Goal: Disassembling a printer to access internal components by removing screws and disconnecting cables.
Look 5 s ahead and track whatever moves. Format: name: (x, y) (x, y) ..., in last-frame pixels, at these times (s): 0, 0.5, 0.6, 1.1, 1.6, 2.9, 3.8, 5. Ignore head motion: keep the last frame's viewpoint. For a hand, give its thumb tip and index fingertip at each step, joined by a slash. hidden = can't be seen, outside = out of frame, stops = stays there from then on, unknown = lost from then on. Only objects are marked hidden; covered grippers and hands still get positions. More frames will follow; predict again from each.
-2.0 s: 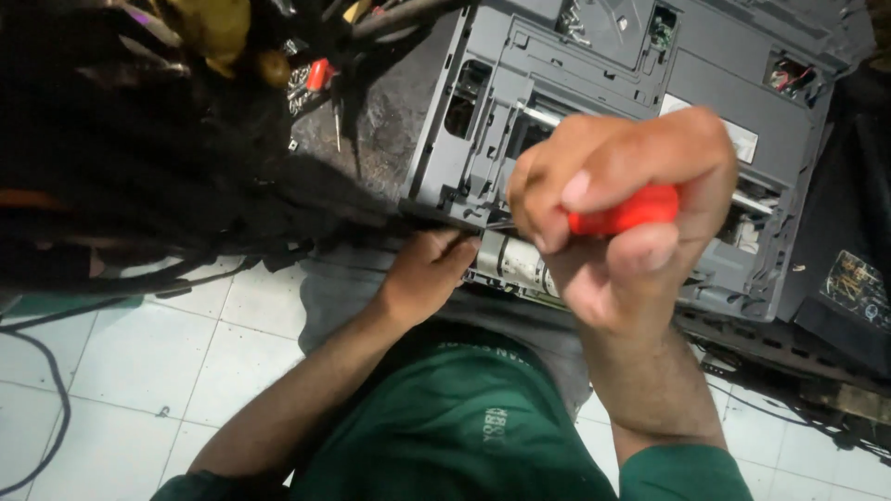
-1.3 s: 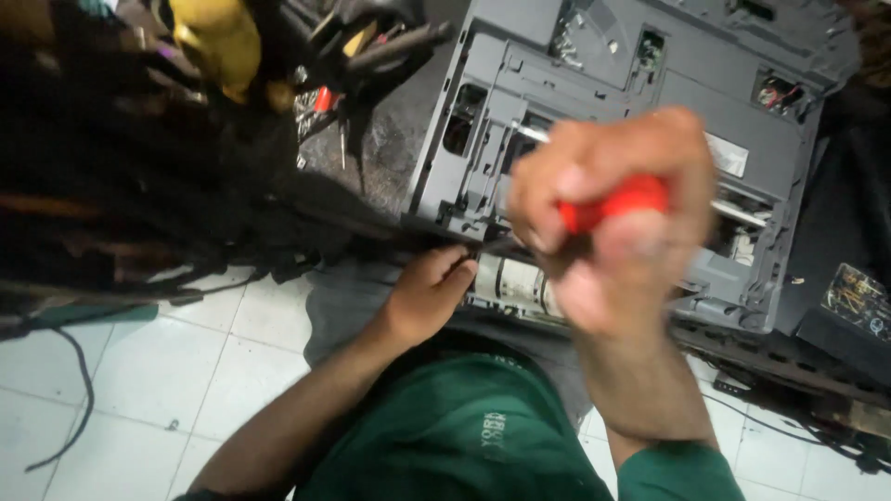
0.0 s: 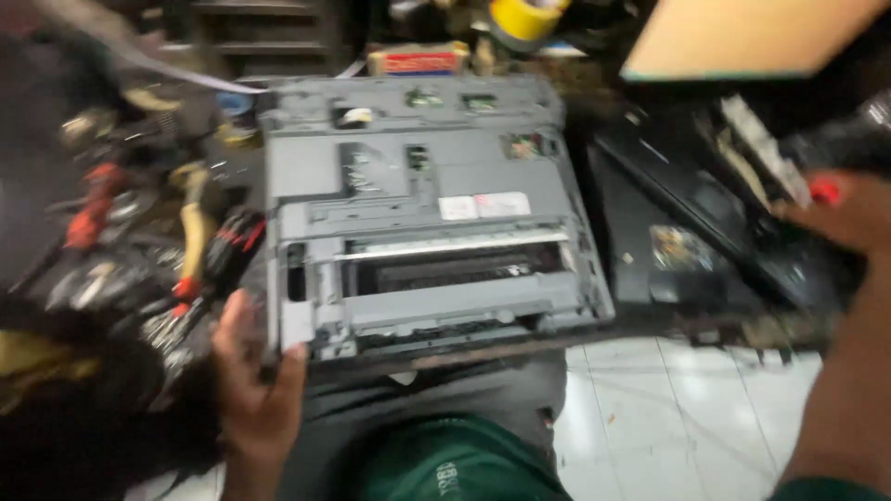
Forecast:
red-handled screwdriver: (824, 191) (811, 194) (790, 209) (649, 316) (635, 335) (592, 303) (621, 320) (515, 325)
gray plastic printer housing: (425, 216) (432, 208) (432, 205) (435, 237) (443, 237) (401, 259) (407, 249) (402, 245)
printer chassis with circuit board: (445, 271) (450, 262) (449, 261) (464, 303) (481, 295) (469, 289) (471, 287) (450, 282)
beige ribbed paper guide flap: (759, 153) (737, 161) (730, 161) stops
left hand: (293, 348)/(237, 302) (334, 323)/(273, 256) (326, 324)/(274, 252) (372, 404)/(286, 342) (282, 242)/(236, 204) (229, 235)/(197, 224) (233, 224)/(200, 209) (205, 235)/(180, 211)
right hand: (775, 209)/(794, 197) (767, 202)/(777, 178) (756, 199)/(769, 173) (604, 306)/(650, 272) (602, 325)/(627, 325) (552, 265)/(611, 231) (550, 317)/(602, 250) (515, 348)/(506, 321)

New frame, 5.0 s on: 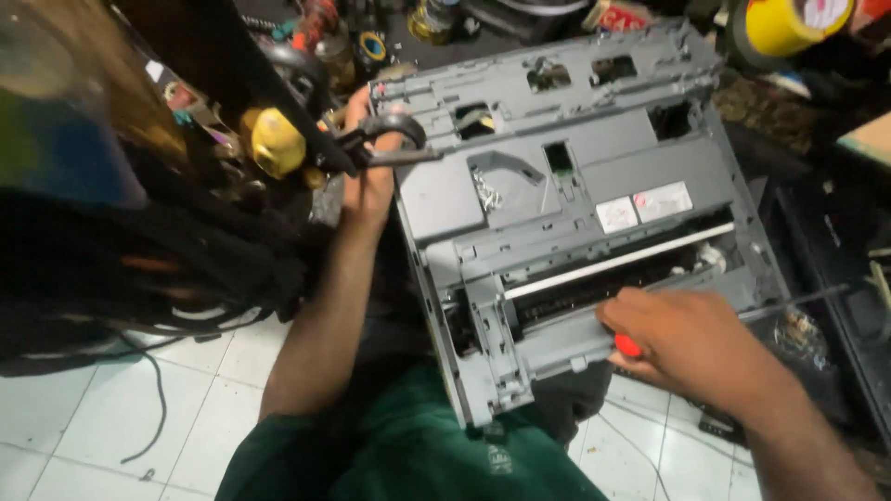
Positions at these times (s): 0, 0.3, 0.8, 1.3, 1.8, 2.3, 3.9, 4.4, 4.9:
red-handled screwdriver: (631, 344) (634, 332) (650, 333) (662, 332) (804, 428) outside hidden hidden hidden
gray plastic printer housing: (571, 216) (568, 206) (574, 203) (577, 204) (741, 236) outside hidden outside outside
left hand: (395, 117)/(376, 82) (400, 194)/(398, 177) (456, 259)/(392, 166) (450, 269)/(396, 174) (516, 292)/(480, 124) (559, 338)/(581, 278) (868, 366)/(740, 278) outside/(762, 265) outside/(767, 263)
right hand: (617, 364)/(624, 335) (616, 355)/(619, 323) (621, 345)/(636, 323) (654, 334)/(662, 332) (733, 445)/(806, 412) outside unknown

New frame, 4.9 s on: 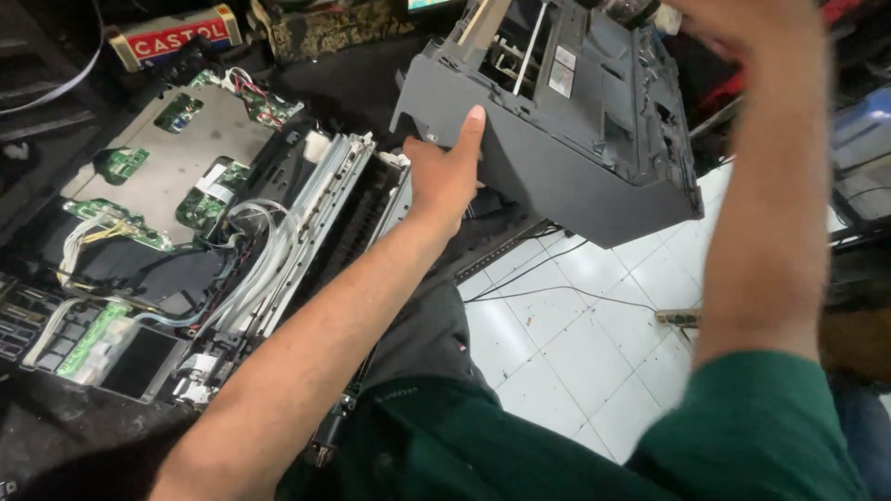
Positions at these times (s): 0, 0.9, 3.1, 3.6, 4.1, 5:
red-handled screwdriver: hidden (695, 181) (515, 408) (496, 428) (473, 402) (459, 379)
gray plastic printer housing: (557, 118) (572, 128) (511, 325) (496, 340) (501, 330) hidden
printer chassis with circuit board: (195, 237) (195, 237) (195, 237) (195, 237) (195, 237) (277, 244)
left hand: (479, 109)/(421, 135) (508, 130)/(440, 120) unknown

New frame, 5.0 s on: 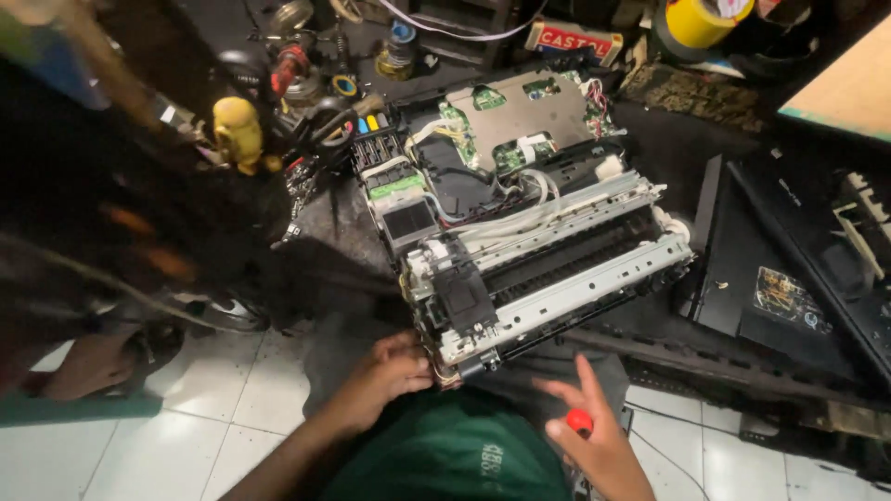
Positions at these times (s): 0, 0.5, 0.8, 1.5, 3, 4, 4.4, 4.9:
red-handled screwdriver: (579, 422) (571, 437) (574, 441) (579, 428) (640, 402) (619, 417) (616, 399) (631, 372)
printer chassis with circuit board: (515, 209) (520, 233) (523, 237) (511, 238) (490, 240) (516, 269) (508, 258) (512, 234)
left hand: (427, 366)/(433, 340) (479, 427)/(489, 410) (393, 345)/(398, 338) (366, 271)/(365, 237) (345, 274)/(356, 264) (392, 265)/(417, 247) (385, 266)/(424, 259) (394, 256)/(416, 236)
right hand: (550, 415)/(582, 352) (536, 444)/(578, 371) (527, 442)/(590, 373) (526, 430)/(596, 364) (615, 375)/(619, 368) (618, 388)/(611, 356) (615, 355)/(614, 353) (630, 332)/(623, 337)

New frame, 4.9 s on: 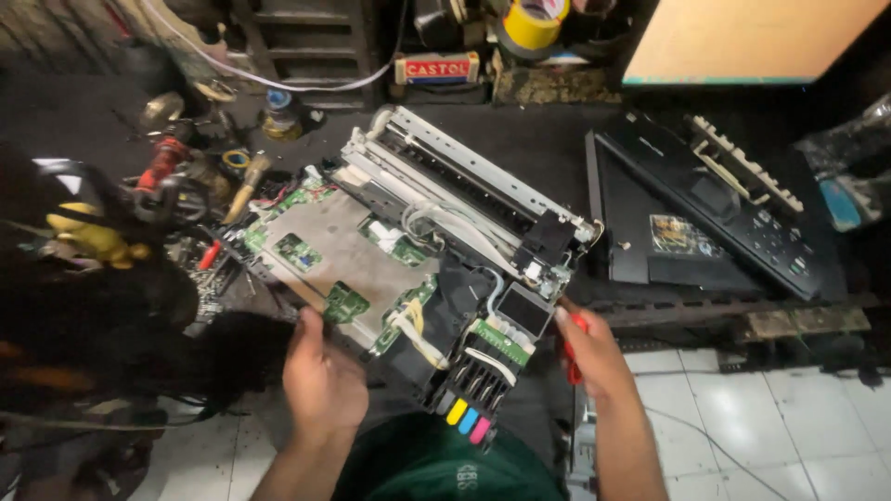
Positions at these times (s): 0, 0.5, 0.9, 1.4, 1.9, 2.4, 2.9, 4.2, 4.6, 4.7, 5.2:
red-handled screwdriver: (574, 351) (561, 407) (578, 396) (607, 355) (599, 327) (608, 331) (625, 334) (632, 337) stops
printer chassis with circuit board: (425, 257) (437, 257) (444, 264) (440, 248) (432, 241) (426, 241) (436, 236) (419, 220) stops
left hand: (308, 312)/(328, 287) (350, 318)/(380, 304) (375, 337)/(389, 319) (414, 352)/(409, 388) (336, 390)/(337, 376) (307, 357)/(286, 333) (322, 363)/(304, 339) (343, 258)/(343, 253) (334, 254)/(339, 261) (333, 253)/(335, 262) (323, 250)/(334, 260)
right hand: (560, 314)/(559, 320) (510, 425)/(541, 373) (535, 415)/(553, 385) (575, 353)/(582, 349) (575, 330)/(580, 327) (583, 337)/(590, 321) (600, 338)/(610, 324) (591, 332)/(619, 307) stops

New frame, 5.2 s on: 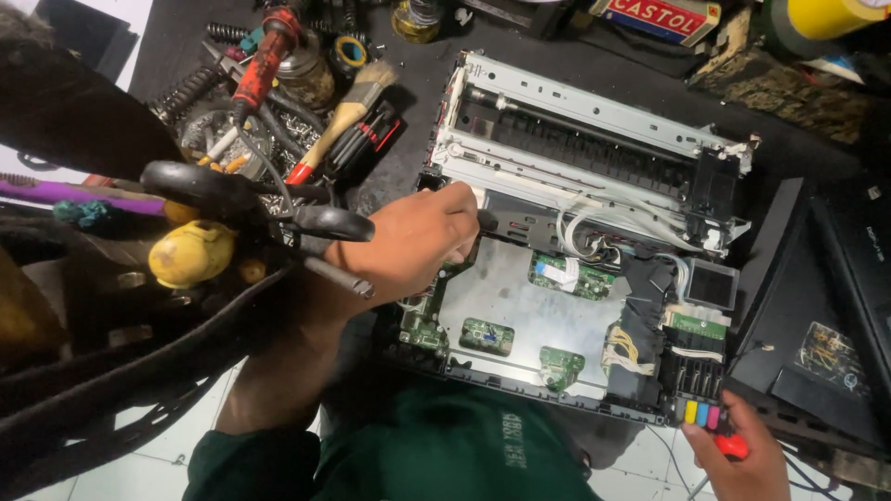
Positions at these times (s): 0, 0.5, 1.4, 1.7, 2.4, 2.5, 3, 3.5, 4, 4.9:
red-handled screwdriver: (729, 447) (728, 444) (710, 441) (709, 441) (709, 442) (709, 443) (710, 446) (711, 442) (700, 438) (752, 465)
left hand: (444, 239)/(453, 258) (439, 237)/(455, 255) (441, 280)/(430, 268) (433, 263)/(426, 281) (430, 292)/(412, 291) (431, 288)/(411, 299) (410, 278)/(402, 279) (420, 307)/(406, 308) (413, 306)/(405, 316) (571, 429)/(601, 350)
right hand: (689, 423)/(723, 396) (687, 424)/(721, 393) (670, 425)/(724, 394) (669, 428)/(722, 396) (671, 427)/(723, 399) (670, 428)/(723, 398) (675, 433)/(728, 398) (674, 430)/(715, 383) (666, 421)/(722, 391) (690, 447)/(667, 422)

